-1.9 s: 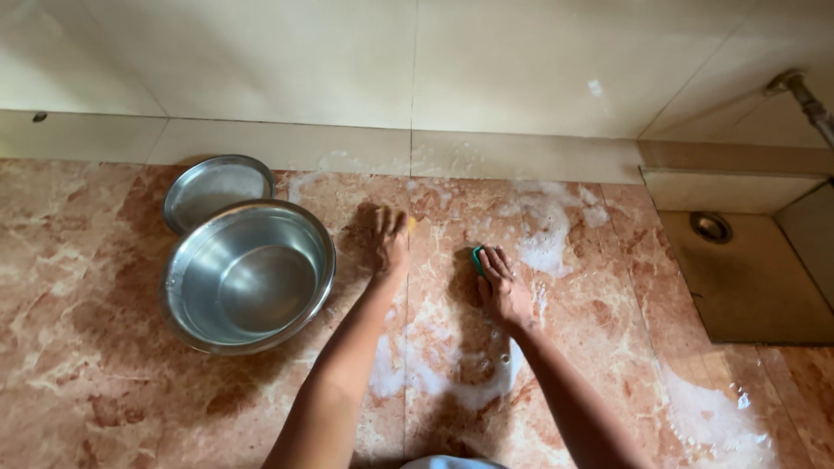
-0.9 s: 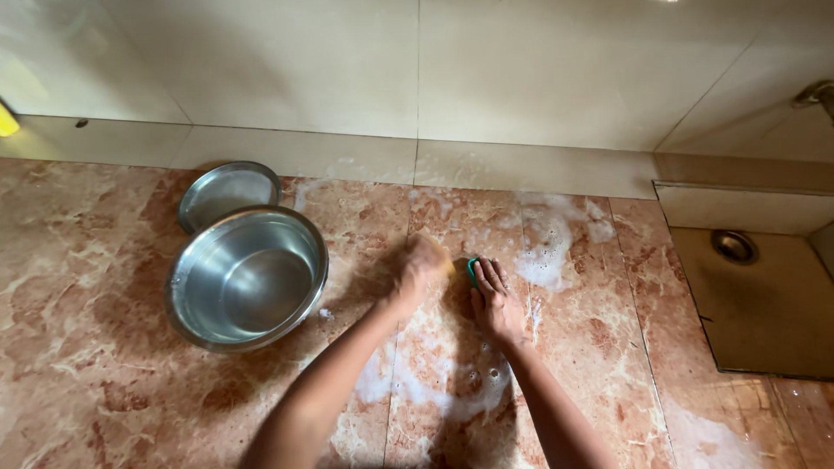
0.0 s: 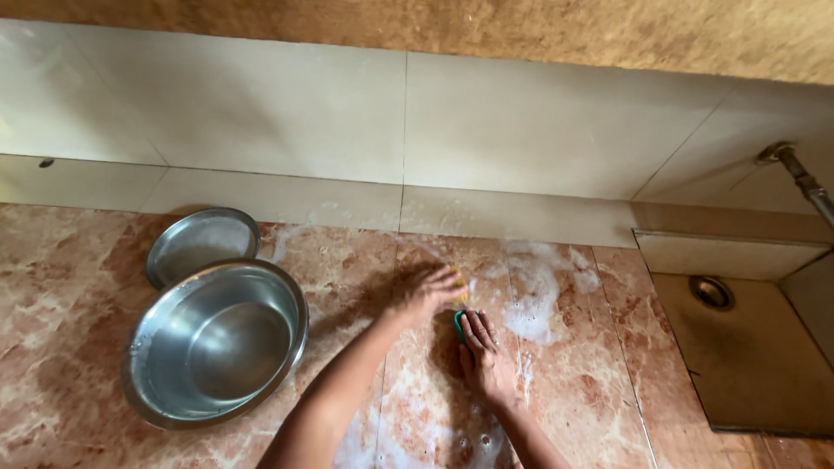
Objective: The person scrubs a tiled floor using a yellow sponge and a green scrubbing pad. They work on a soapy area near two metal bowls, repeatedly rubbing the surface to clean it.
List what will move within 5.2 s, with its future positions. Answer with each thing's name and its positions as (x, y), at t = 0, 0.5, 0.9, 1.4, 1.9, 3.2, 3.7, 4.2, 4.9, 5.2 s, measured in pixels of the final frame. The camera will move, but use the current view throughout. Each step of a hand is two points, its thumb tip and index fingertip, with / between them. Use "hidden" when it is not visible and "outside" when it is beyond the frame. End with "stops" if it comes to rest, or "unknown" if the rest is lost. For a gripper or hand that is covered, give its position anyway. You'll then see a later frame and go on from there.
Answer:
yellow sponge: (459, 284) (438, 286) (436, 324) (430, 320) (402, 299) (434, 329) (429, 311) (411, 283) (421, 294) (396, 277)
left hand: (432, 285)/(450, 272) (428, 289)/(443, 278) (421, 333)/(434, 320) (420, 320)/(424, 312) (395, 310)/(408, 299) (405, 328)/(432, 317) (398, 305)/(419, 297) (400, 291)/(409, 278) (417, 299)/(423, 282) (391, 287)/(399, 279)

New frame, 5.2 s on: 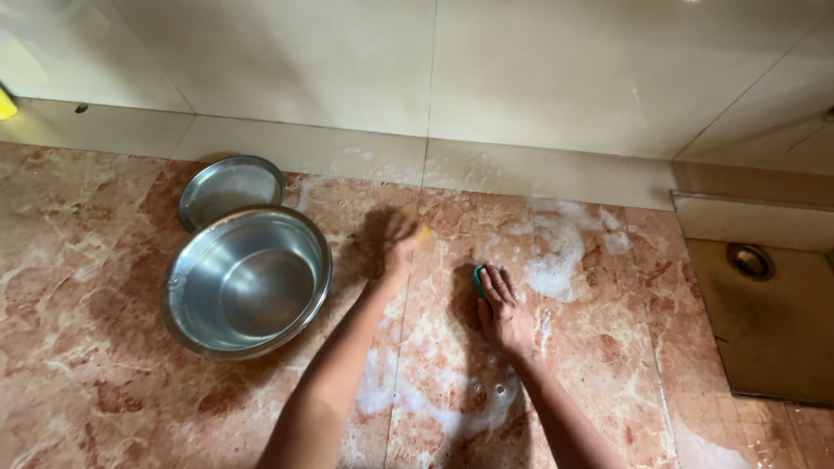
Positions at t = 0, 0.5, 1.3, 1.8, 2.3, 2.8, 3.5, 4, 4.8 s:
yellow sponge: (418, 228) (411, 228) (425, 238) (416, 233) (407, 232) (404, 254) (406, 263) stops
green scrubbing pad: (480, 278) (478, 276) (480, 279) (479, 280) (478, 281) (486, 273) (461, 280) (443, 300) (519, 265)
left hand: (413, 238)/(421, 230) (403, 240)/(415, 222) (420, 249)/(433, 237) (415, 236)/(423, 225) (414, 235)/(413, 218) (404, 269)/(415, 246) (413, 295)/(415, 261) stops
right hand: (481, 301)/(483, 270) (481, 300)/(483, 269) (482, 303)/(482, 272) (481, 304)/(483, 272) (479, 302)/(481, 271) (488, 291)/(492, 263) (497, 281)/(487, 260) (495, 291)/(479, 264) (517, 285)/(517, 249)

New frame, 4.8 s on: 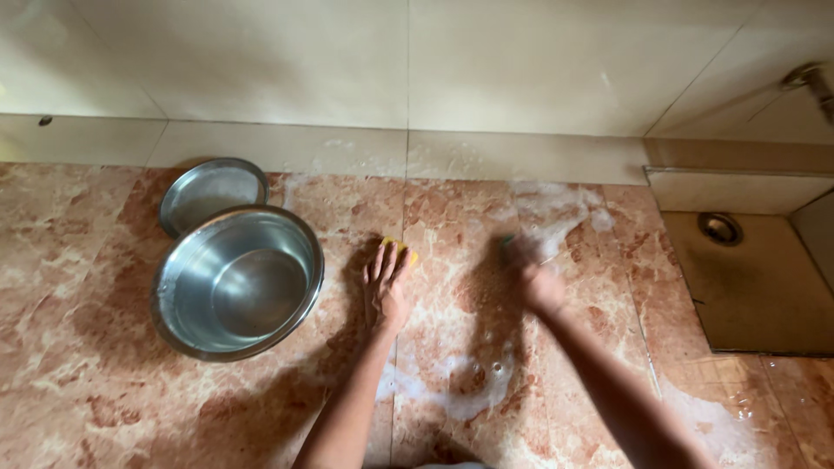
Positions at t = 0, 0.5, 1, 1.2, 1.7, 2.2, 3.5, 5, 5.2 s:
yellow sponge: (400, 253) (400, 253) (405, 238) (408, 233) (410, 226) (416, 231) (419, 251) stops
green scrubbing pad: (509, 248) (468, 241) (445, 253) (500, 213) (463, 213) (456, 220) (469, 234) (466, 256) (464, 222)
left hand: (409, 286)/(409, 247) (404, 285)/(407, 248) (396, 260)/(415, 234) (405, 256)/(416, 231) (408, 248)/(417, 222) (412, 252)/(427, 237) (401, 271)/(425, 257) stops
right hand: (509, 267)/(506, 233) (481, 263)/(470, 233) (465, 275)/(447, 250) (502, 236)/(498, 203) (475, 233)/(463, 207) (481, 231)/(461, 215) (479, 246)/(453, 235) (486, 268)/(453, 260) (470, 236)/(451, 227)

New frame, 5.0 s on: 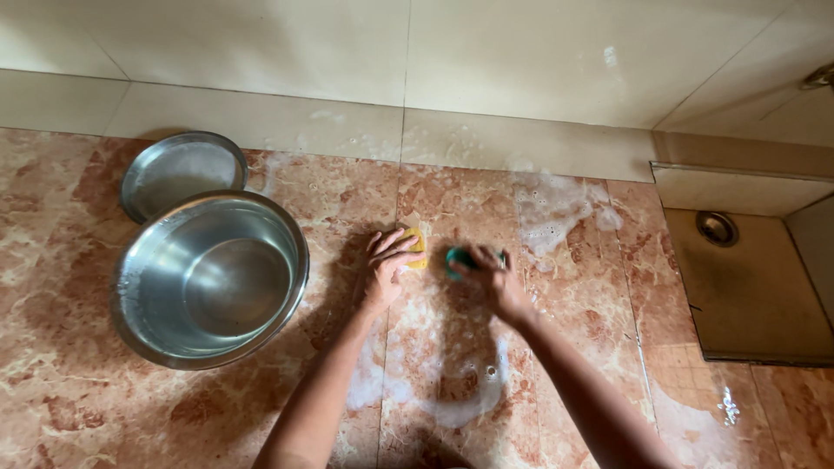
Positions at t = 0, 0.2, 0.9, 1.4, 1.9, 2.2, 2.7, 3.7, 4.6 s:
green scrubbing pad: (465, 259) (464, 220) (454, 264) (455, 248) (458, 237) (459, 236) (474, 239) hidden hidden
right hand: (486, 273)/(450, 263) (470, 236)/(449, 224) (464, 278)/(442, 267) (476, 256)/(439, 255) (474, 251)/(444, 241) (483, 257)/(464, 222) (455, 255)/(485, 226) (451, 227)/(471, 195) (470, 269)/(475, 240)

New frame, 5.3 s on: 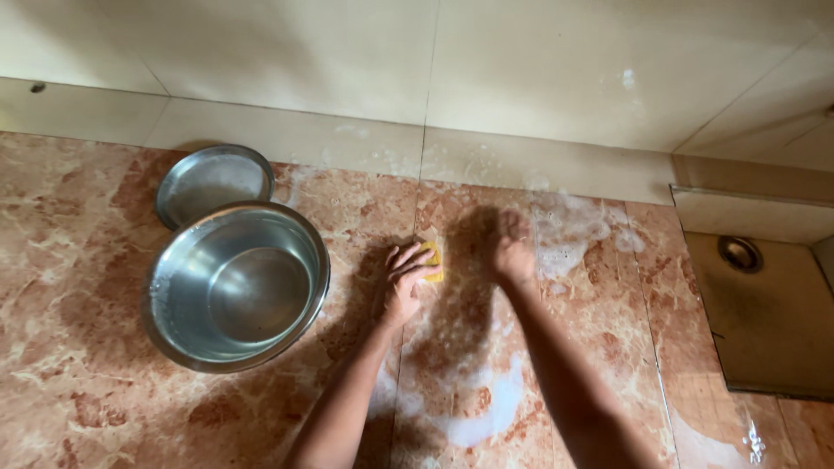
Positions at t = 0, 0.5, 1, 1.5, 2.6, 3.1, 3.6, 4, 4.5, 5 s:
right hand: (490, 240)/(502, 214) (491, 235)/(509, 211) (502, 237)/(511, 211) (500, 252)/(507, 226) (496, 249)/(508, 221) (501, 242)/(510, 217) (503, 242)/(511, 213) (513, 262)/(513, 237) (500, 276)/(506, 246) (502, 285)/(500, 256)

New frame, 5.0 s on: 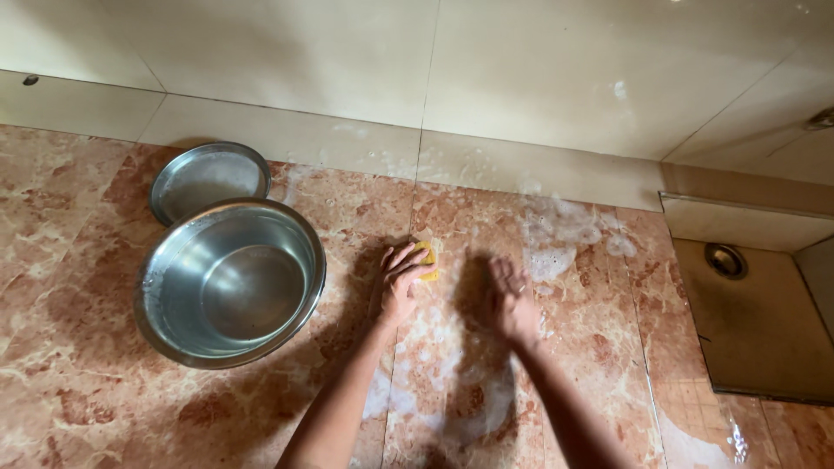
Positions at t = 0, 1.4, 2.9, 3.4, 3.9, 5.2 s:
right hand: (496, 287)/(494, 258) (472, 286)/(471, 250) (477, 296)/(479, 262) (466, 301)/(465, 267) (481, 305)/(464, 266) (504, 290)/(515, 259)

